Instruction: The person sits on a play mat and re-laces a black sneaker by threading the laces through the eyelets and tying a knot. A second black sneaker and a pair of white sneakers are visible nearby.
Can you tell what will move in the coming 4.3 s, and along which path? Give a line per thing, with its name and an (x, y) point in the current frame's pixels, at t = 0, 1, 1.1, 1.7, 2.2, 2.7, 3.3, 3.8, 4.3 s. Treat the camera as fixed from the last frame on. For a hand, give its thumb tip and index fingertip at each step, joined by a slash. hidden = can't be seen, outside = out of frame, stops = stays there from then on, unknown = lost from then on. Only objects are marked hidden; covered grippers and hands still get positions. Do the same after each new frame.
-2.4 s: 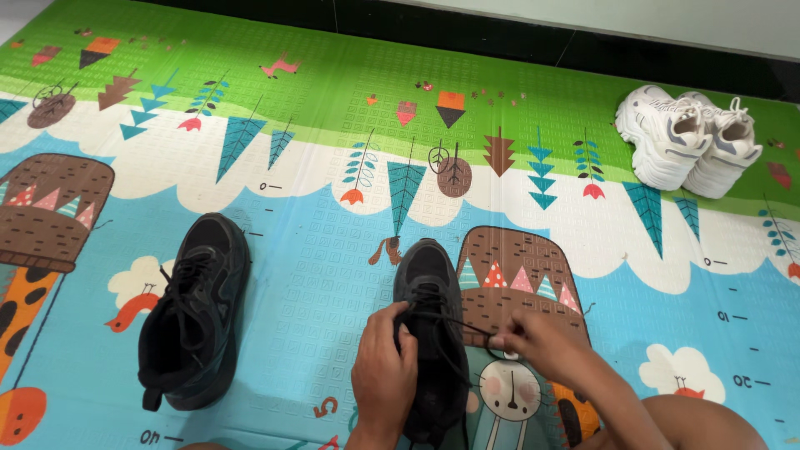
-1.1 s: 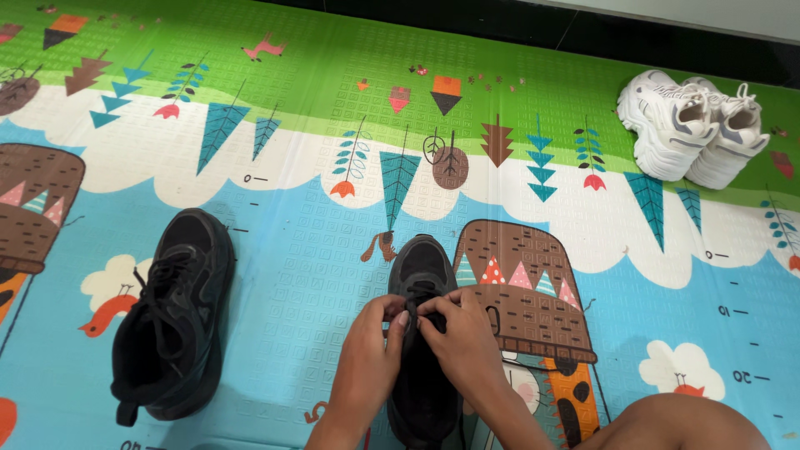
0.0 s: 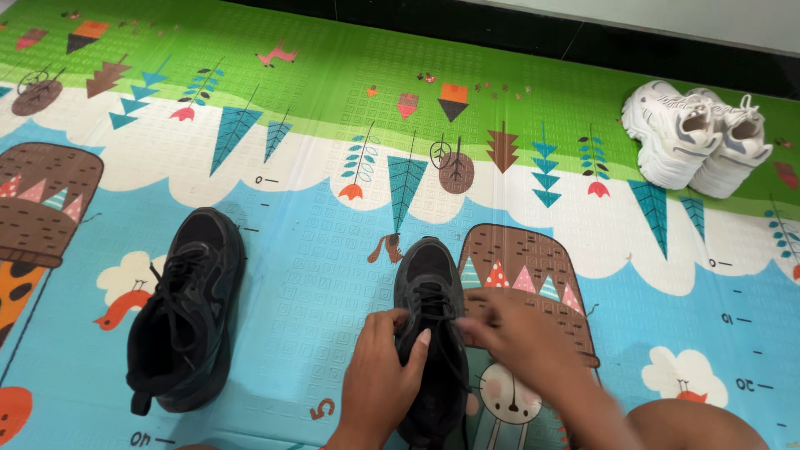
black sneaker: (431, 337) (446, 351) (446, 351) (446, 351) (417, 316) (422, 339) stops
black shoelace: (435, 310) (422, 307) (437, 311) (520, 300) (430, 296) (426, 312) (424, 320) (435, 321) (522, 334)
left hand: (423, 338)/(401, 314) (406, 296)/(414, 289) (448, 307)/(449, 288) (479, 381)/(508, 334) (430, 344)/(423, 331) (401, 304)/(400, 305) (309, 322)/(304, 347) (237, 289)/(235, 311) (513, 338)/(510, 318)
right hand: (463, 323)/(470, 304) (495, 334)/(482, 328) (486, 338)/(477, 311) (642, 293)/(623, 280) (451, 315)/(449, 302) (460, 327)/(466, 318) (491, 346)/(490, 353) (588, 370)/(583, 362) (614, 359)/(615, 344)

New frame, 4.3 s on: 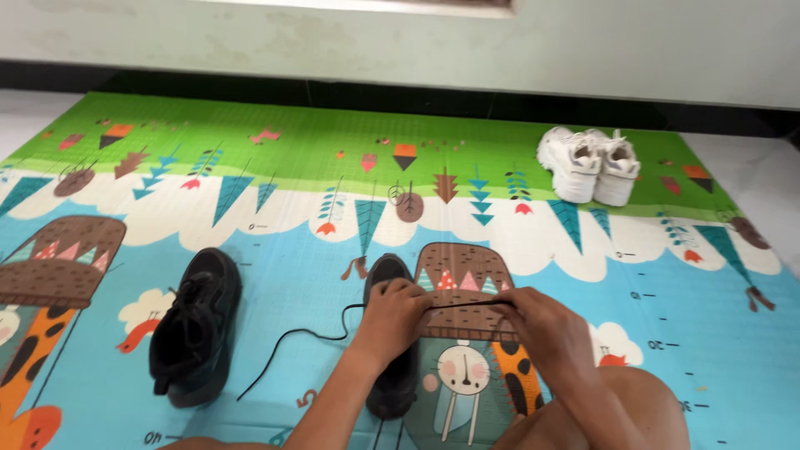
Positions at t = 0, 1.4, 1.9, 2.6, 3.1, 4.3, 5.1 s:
black shoelace: (438, 306) (471, 280) (454, 287) (451, 282) (410, 309) (385, 319) (381, 325)
left hand: (433, 312)/(431, 299) (428, 280)/(431, 266) (419, 266)/(425, 251) (413, 256)/(415, 246) (389, 303)/(385, 297) (386, 341)/(390, 332) (373, 359)/(372, 361)
right hand: (498, 310)/(501, 300) (539, 313)/(545, 304) (518, 329)/(507, 336) (506, 331)/(516, 329) (430, 314)/(425, 315) (397, 324)/(409, 319) (402, 345)/(409, 334)

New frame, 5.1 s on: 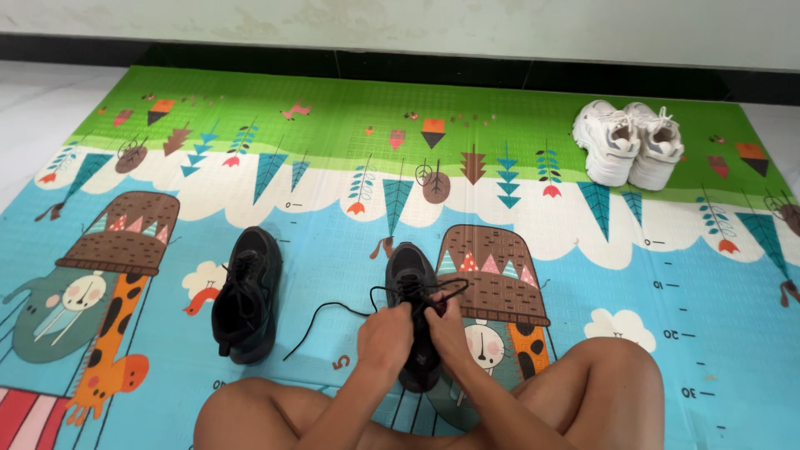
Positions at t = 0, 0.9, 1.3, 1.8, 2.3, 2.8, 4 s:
black shoelace: (411, 294) (390, 330) (397, 310) (400, 300) (399, 299) (404, 301) (395, 312)
left hand: (405, 322)/(404, 323) (187, 436)/(192, 428) (387, 337)/(382, 317) (411, 320)/(407, 313) (407, 317)/(404, 312) (406, 320)/(402, 317) (375, 345)/(376, 349)
right hand: (429, 311)/(435, 301) (426, 317)/(428, 299) (416, 310)/(423, 309) (424, 301)/(420, 305) (419, 307)/(420, 309) (417, 327)/(426, 308) (424, 334)/(417, 332)

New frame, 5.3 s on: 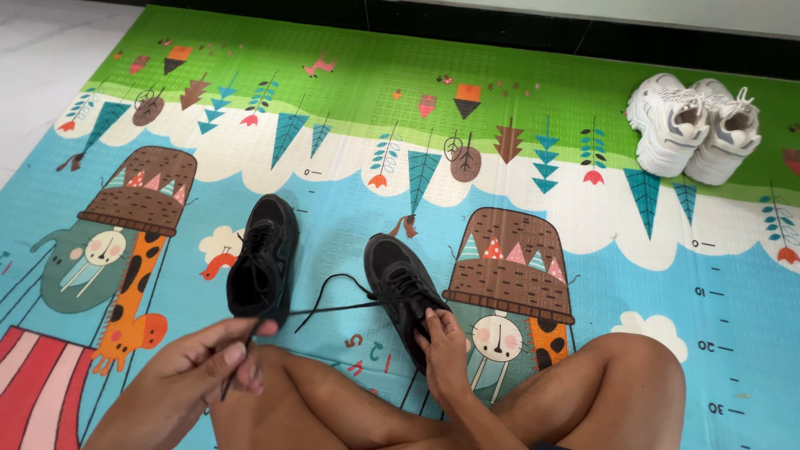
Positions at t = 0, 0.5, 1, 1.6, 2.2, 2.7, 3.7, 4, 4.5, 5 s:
black sneaker: (408, 300) (408, 301) (412, 298) (415, 298) (416, 298) (416, 298) (422, 297) (424, 292) (429, 290) (443, 286)
black shoelace: (381, 300) (410, 285) (414, 267) (420, 264) (421, 264) (426, 269) (429, 275) (422, 274) (426, 271) (412, 301)
left hand: (243, 347)/(268, 328) (402, 276)/(406, 274) (419, 282)/(412, 274) (425, 281)/(420, 273) (426, 277)/(422, 263) (421, 283)/(420, 270) (419, 293)/(422, 286) (425, 304)/(417, 296) (415, 294)/(412, 293) (282, 365)/(282, 355)
right hand: (431, 311)/(421, 315) (427, 305)/(421, 307) (432, 305)/(424, 306) (433, 305)/(426, 306) (433, 304)/(427, 305) (433, 302)/(428, 305) (444, 300)/(437, 301) (445, 300)/(436, 303) (452, 300)/(443, 296) (474, 291)/(471, 296)

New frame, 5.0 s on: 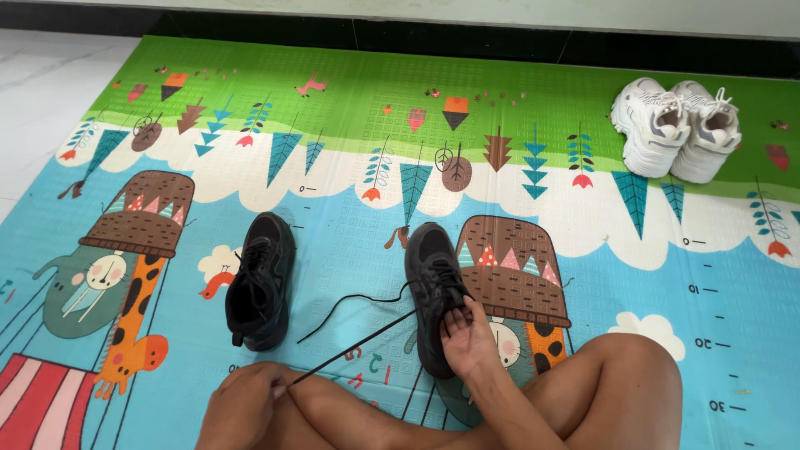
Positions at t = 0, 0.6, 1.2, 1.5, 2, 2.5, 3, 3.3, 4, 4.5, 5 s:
black sneaker: (436, 297) (450, 301) (447, 302) (447, 305) (439, 307) stops
black shoelace: (406, 315) (407, 314) (432, 292) (433, 292) (408, 320) (378, 296) (405, 329) (413, 302) (416, 300) stops
left hand: (277, 387)/(277, 376) (224, 360)/(220, 358) (373, 305)/(379, 273) (419, 302)/(415, 299) (364, 350)/(368, 358) (238, 316)/(264, 312) (321, 337)/(332, 329) (407, 309)/(406, 298) (408, 300)/(409, 296) (410, 301)/(411, 295) (417, 301)/(414, 297)
right hand: (467, 301)/(464, 306) (461, 310)/(457, 305) (455, 303)/(452, 299) (442, 309)/(441, 307) (445, 311)/(443, 309) (431, 307)/(431, 312) (453, 321)/(458, 319) (444, 308)/(447, 299) (437, 316)/(437, 305) stops

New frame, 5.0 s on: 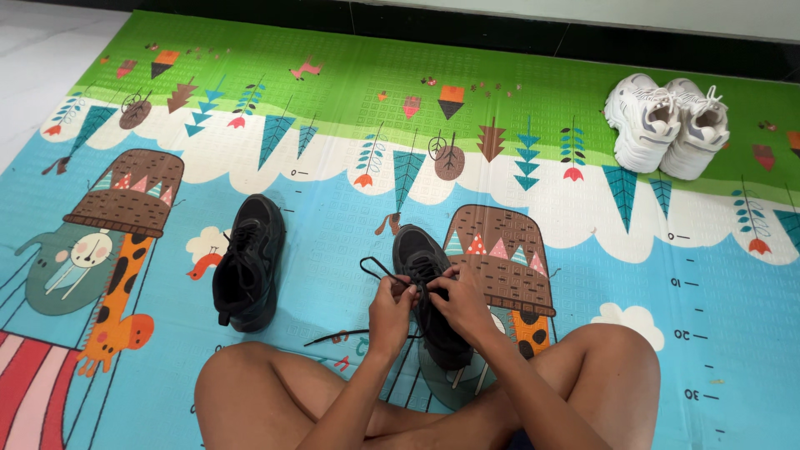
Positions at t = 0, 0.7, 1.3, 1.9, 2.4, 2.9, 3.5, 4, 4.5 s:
left hand: (411, 286)/(408, 283) (414, 288)/(409, 283) (418, 284)/(404, 280) (425, 285)/(409, 284) (418, 295)/(406, 298) (402, 285)/(391, 287) (407, 289)/(395, 286) (400, 292)/(389, 291) (404, 295)/(395, 279)
right hand: (431, 297)/(432, 288) (432, 295)/(433, 289) (431, 295)/(433, 286) (431, 295)/(433, 289) (436, 297)/(442, 291) (519, 307)/(521, 299) (419, 284)/(419, 275) (453, 320)/(431, 302) (433, 312)/(431, 305)

